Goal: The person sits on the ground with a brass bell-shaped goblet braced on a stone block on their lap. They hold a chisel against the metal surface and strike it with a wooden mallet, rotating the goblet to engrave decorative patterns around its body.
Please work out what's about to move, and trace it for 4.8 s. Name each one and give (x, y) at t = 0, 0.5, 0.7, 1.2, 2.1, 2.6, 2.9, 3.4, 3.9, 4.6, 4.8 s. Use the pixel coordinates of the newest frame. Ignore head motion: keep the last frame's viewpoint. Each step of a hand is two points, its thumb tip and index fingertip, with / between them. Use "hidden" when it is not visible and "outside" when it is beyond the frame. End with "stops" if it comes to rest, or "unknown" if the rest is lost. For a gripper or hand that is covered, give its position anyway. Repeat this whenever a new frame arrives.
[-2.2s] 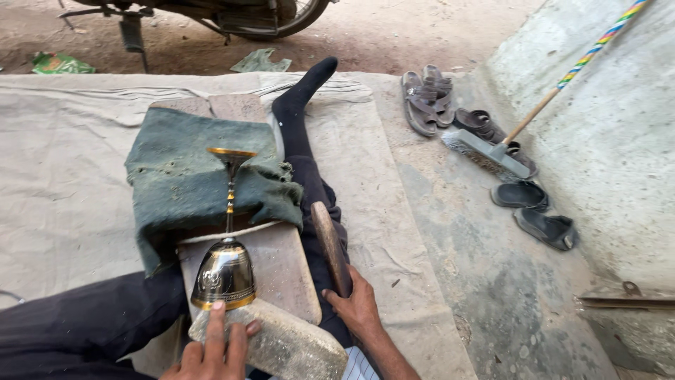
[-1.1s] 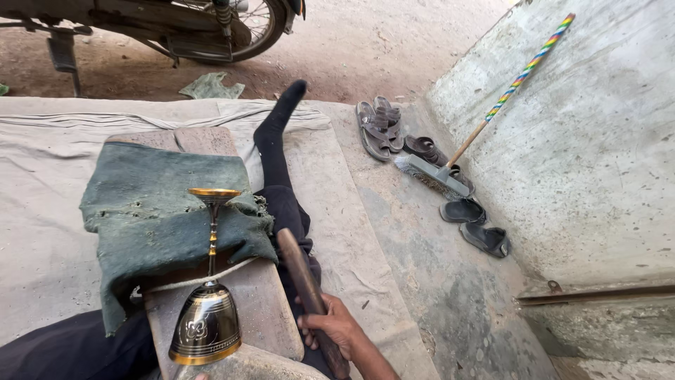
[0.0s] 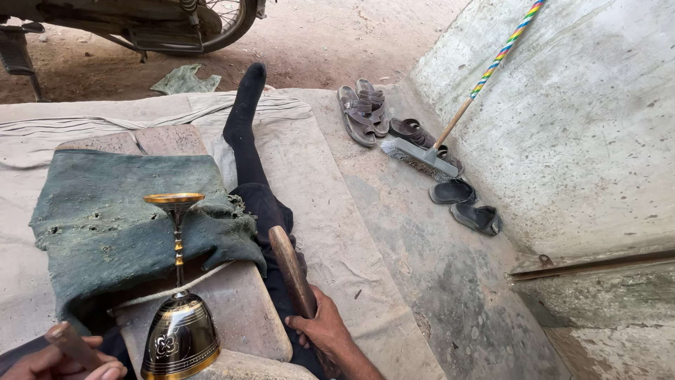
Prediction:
black and gold engraved goblet: (180, 317) (180, 317) (180, 317) (181, 318) (183, 313) (198, 322) (195, 326) (188, 330) (184, 331) (168, 329) (171, 332)
wooden mallet stick: (297, 290) (299, 286) (304, 287) (302, 289) (362, 244) (333, 230) (349, 222) (320, 230) (303, 215) (320, 204) (327, 199)
small engraving chisel: (79, 349) (75, 353) (102, 335) (126, 323) (202, 265) (227, 272) (224, 271) (222, 268) (218, 269) stops
left hand: (124, 338)/(99, 331) (122, 355)/(97, 337) (140, 346)/(115, 325) (151, 344)/(139, 317) (211, 300)/(207, 252) (226, 298)/(227, 263) (222, 300)/(222, 260) (222, 297)/(221, 254) (216, 302)/(215, 265) (213, 302)/(213, 256) (213, 303)/(211, 262)
right hand: (289, 319)/(300, 288) (290, 321)/(300, 289) (293, 319)/(300, 290) (290, 320)/(302, 288) (335, 292)/(336, 263) (327, 287)/(327, 264) (347, 277)/(338, 256) (352, 272)/(339, 252) (339, 262)/(329, 235) (330, 267)/(311, 244) (339, 259)/(325, 243)

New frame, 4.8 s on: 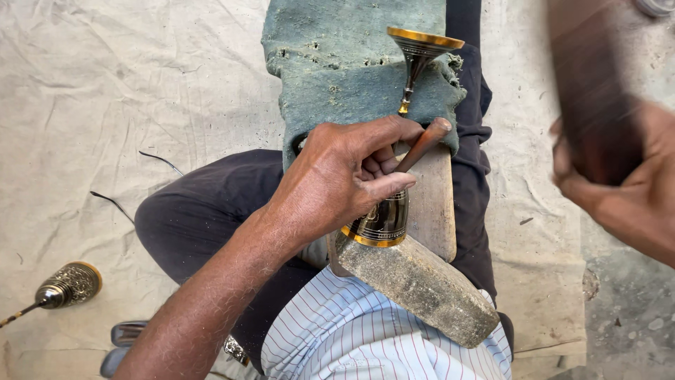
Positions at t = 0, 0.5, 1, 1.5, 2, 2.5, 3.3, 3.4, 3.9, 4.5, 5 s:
wooden mallet stick: (593, 93) (539, 131) (631, 81) (562, 133) (625, 69) (552, 126) (515, 178) (541, 173) (571, 128) (612, 184) (557, 124)
small engraving chisel: (421, 148) (418, 147) (415, 142) (408, 147) (406, 140) (397, 146) (378, 155) (411, 148) (433, 150) (430, 149) (427, 152)
left hand: (407, 185)/(418, 138) (407, 185)/(419, 135) (403, 185)/(416, 129) (402, 188)/(414, 129) (398, 185)/(407, 128) (391, 184)/(400, 128) (387, 193)/(388, 141) (408, 186)/(416, 140) (421, 185)/(433, 142) (418, 183)/(432, 134) (419, 184)/(429, 142)
right hand: (561, 184)/(553, 157) (591, 185)/(582, 163) (594, 177)/(594, 154) (599, 167)/(599, 149) (609, 158)/(620, 130) (589, 177)/(589, 138) (501, 250)/(500, 220) (508, 241)/(514, 217) (547, 206)/(546, 172) (571, 185)/(588, 155) (564, 183)/(566, 157)

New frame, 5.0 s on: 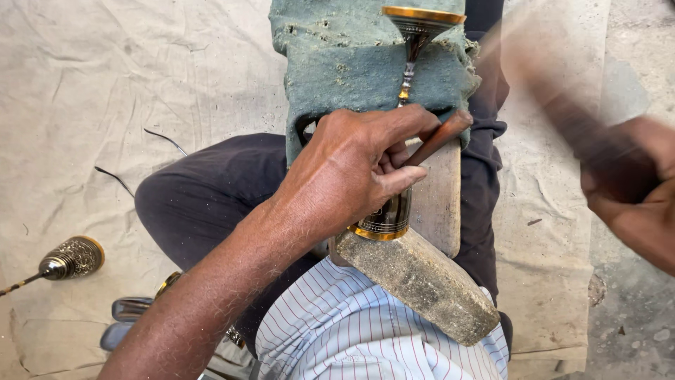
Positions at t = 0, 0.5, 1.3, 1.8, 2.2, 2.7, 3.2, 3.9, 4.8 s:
black and gold engraved goblet: (388, 209) (387, 206) (388, 206) (386, 202) (385, 199) (383, 197) (382, 196) (384, 174) (394, 214)
wooden mallet stick: (575, 121) (540, 119) outside (602, 125) outside (668, 100) (618, 90) (454, 127) (610, 142)
small engraving chisel: (435, 141) (431, 138) (431, 139) (428, 135) (424, 133) (421, 129) (414, 128) (399, 193) (443, 133)
left hand: (424, 175)/(437, 131) (420, 174)/(433, 127) (419, 179)/(434, 127) (413, 178)/(429, 120) (413, 174)/(424, 114) (410, 174)/(422, 111) (406, 176)/(416, 114) (390, 208)/(397, 182) (431, 169)/(441, 124)
right hand: (578, 183)/(582, 157) (569, 183)/(569, 157) (593, 170)/(607, 135) (640, 179)/(647, 151) (647, 170)/(655, 141) (646, 152)/(665, 128) (660, 160)/(674, 157) (450, 214)/(440, 166) (543, 211)/(558, 178)

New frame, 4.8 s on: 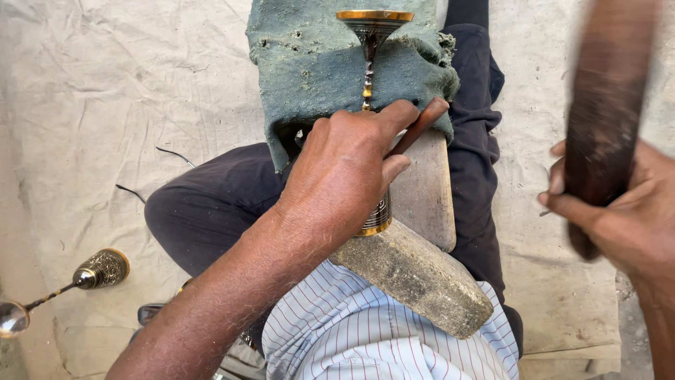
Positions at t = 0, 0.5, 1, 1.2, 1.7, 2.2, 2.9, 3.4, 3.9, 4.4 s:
black and gold engraved goblet: (377, 209) (378, 209) (378, 210) (377, 207) (374, 206) (374, 207) (366, 205) (366, 201) (362, 198) (362, 197)
wooden mallet stick: (606, 121) (575, 104) (587, 105) (610, 113) (611, 90) (556, 104) (629, 70) outside outside outside
small engraving chisel: (418, 127) (413, 130) (415, 128) (416, 126) (414, 130) (415, 132) (406, 132) (406, 126) stops
left hand: (411, 163)/(414, 117) (404, 164)/(401, 131) (406, 162)/(409, 118) (408, 160)/(413, 115) (411, 161)/(416, 113) (406, 171)/(409, 124) (402, 170)/(400, 119) (399, 171)/(405, 118) (396, 168)/(400, 111) (398, 168)/(400, 107)
right hand: (543, 199)/(555, 163) (561, 175)/(559, 143) (555, 179)/(556, 148) (550, 173)/(556, 138) (555, 168)/(553, 137) (578, 164)/(594, 147) (612, 160)/(620, 126) (625, 152)/(645, 113) (661, 156)/(665, 130) outside/(660, 110)

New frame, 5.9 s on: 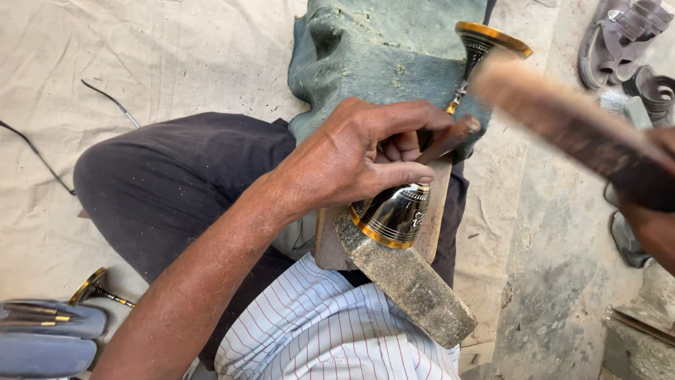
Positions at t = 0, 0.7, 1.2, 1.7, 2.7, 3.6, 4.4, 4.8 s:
black and gold engraved goblet: (399, 201) (397, 199) (401, 193) (394, 183) (368, 177) (368, 177) (368, 177) (383, 200)
wooden mallet stick: (578, 132) (642, 109) (636, 135) (445, 192) (434, 194) (433, 193) (437, 197) (440, 198)
small engraving chisel: (447, 141) (445, 137) (367, 112) (360, 179) hidden hidden (333, 175) (411, 144)
left hand: (426, 186)/(452, 124) (428, 178)/(452, 117) (384, 153)/(377, 94) (399, 223)/(367, 158) (263, 160)/(266, 135) (195, 155)/(197, 128) (342, 202)/(344, 166) (413, 178)/(416, 137)
right hand: (612, 184)/(620, 171) (637, 181)/(647, 154) (567, 197)/(585, 177) (423, 220)/(430, 198) (412, 213)/(419, 191) (411, 211)/(418, 190) (414, 213)/(421, 191) (415, 221)/(420, 199)

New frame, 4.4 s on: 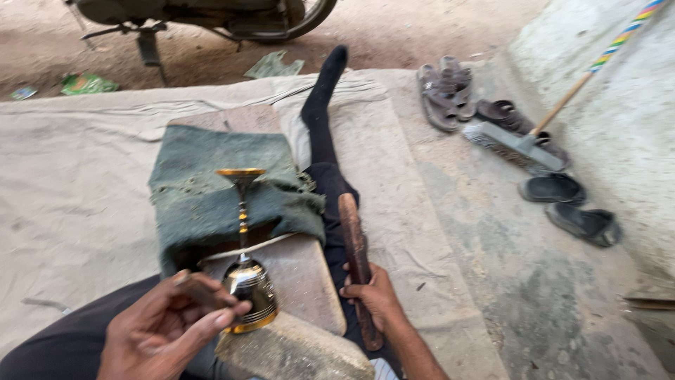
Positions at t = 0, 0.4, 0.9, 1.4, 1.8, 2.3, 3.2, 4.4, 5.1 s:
black and gold engraved goblet: (248, 282) (253, 294) (252, 301) (259, 302) (257, 305) (258, 304) (261, 304) (263, 303) (268, 301)
wooden mallet stick: (359, 267) (365, 266) (391, 237) (368, 215) (345, 218) (398, 224) (355, 204) (359, 214) (413, 189)
small engraving chisel: (205, 292) (245, 245) (264, 234) (273, 232) (274, 233) stops
left hand: (219, 311)/(215, 281) (255, 269)/(250, 238) (269, 263)/(261, 225) (276, 262)/(272, 224) (272, 260)/(268, 227) (276, 262)/(275, 221) (274, 262)/(271, 228) (276, 266)/(271, 233) (278, 264)/(274, 225)
right hand: (343, 290)/(345, 268) (351, 297)/(351, 274) (373, 297)/(373, 265) (376, 268)/(373, 245) (387, 259)/(377, 239) (382, 249)/(382, 222) (389, 254)/(383, 230) (407, 250)/(398, 233) (404, 241)/(403, 225)

